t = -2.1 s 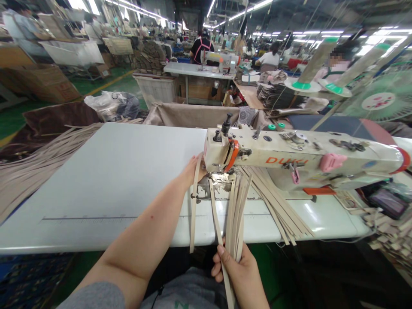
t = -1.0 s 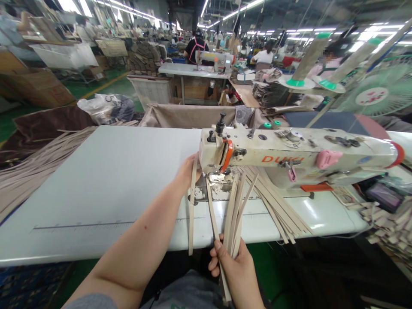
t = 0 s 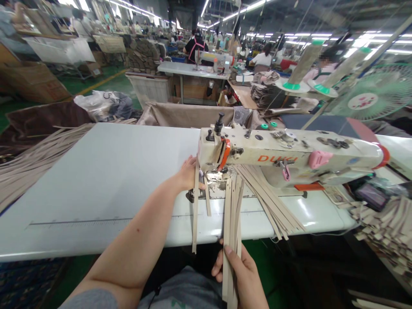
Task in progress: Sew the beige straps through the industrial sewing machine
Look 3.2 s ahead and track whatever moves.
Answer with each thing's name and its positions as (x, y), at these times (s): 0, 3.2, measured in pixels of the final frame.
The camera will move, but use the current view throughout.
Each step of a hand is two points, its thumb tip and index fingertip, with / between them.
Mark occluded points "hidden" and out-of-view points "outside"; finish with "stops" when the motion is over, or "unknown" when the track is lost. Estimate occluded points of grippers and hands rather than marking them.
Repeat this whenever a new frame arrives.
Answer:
bundle of beige straps: (232, 235) (223, 233)
left hand: (203, 188)/(204, 165) (201, 166)/(206, 163)
right hand: (224, 239)/(219, 243) (213, 242)/(213, 257)

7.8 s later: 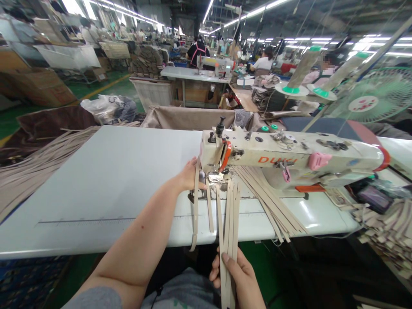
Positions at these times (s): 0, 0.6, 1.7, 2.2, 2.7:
bundle of beige straps: (229, 239) (230, 239) (231, 233) (229, 226) (229, 226)
left hand: (204, 187)/(207, 165) (205, 189)/(209, 167) (205, 168)/(209, 163) stops
right hand: (223, 248)/(218, 252) (218, 252)/(218, 255) (215, 245)/(217, 245) (213, 235)/(217, 237) (213, 234)/(216, 236)

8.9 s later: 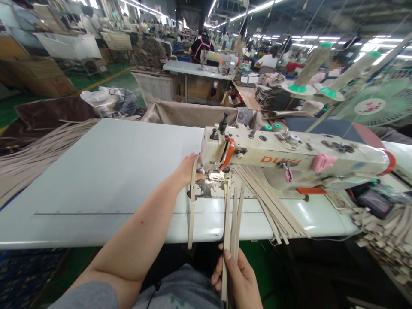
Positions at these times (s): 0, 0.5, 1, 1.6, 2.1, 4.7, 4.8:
bundle of beige straps: (232, 239) (234, 238) (226, 239) (222, 231) (222, 230) hidden hidden
bundle of beige straps: (268, 203) (268, 203) (268, 203) (268, 203) (268, 203) (261, 203) (265, 213)
right hand: (225, 246)/(219, 246) (229, 246)/(225, 255) (219, 253)/(214, 250) (214, 242)/(210, 248) (214, 239)/(211, 248) (267, 234)/(266, 227) (260, 233)/(259, 231)

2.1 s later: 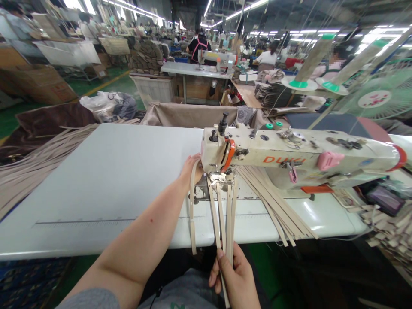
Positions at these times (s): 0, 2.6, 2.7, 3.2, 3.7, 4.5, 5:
bundle of beige straps: (275, 204) (265, 204) (269, 215) (249, 241) (250, 244) (250, 245) (244, 249)
right hand: (217, 243)/(215, 252) (272, 235)/(271, 228) (265, 236)/(264, 233) (236, 258)/(231, 249) (238, 255)/(235, 251) (233, 263)/(233, 273) (225, 266)/(225, 279)

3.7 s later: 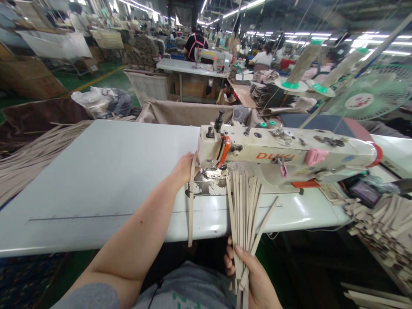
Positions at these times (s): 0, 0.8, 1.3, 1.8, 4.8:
bundle of beige straps: (244, 233) (244, 235) (238, 238) (234, 234) (235, 236)
right hand: (233, 245)/(230, 243) (228, 252)/(228, 262) (221, 255)/(220, 269) (215, 252)/(213, 264) (215, 249)/(220, 256)

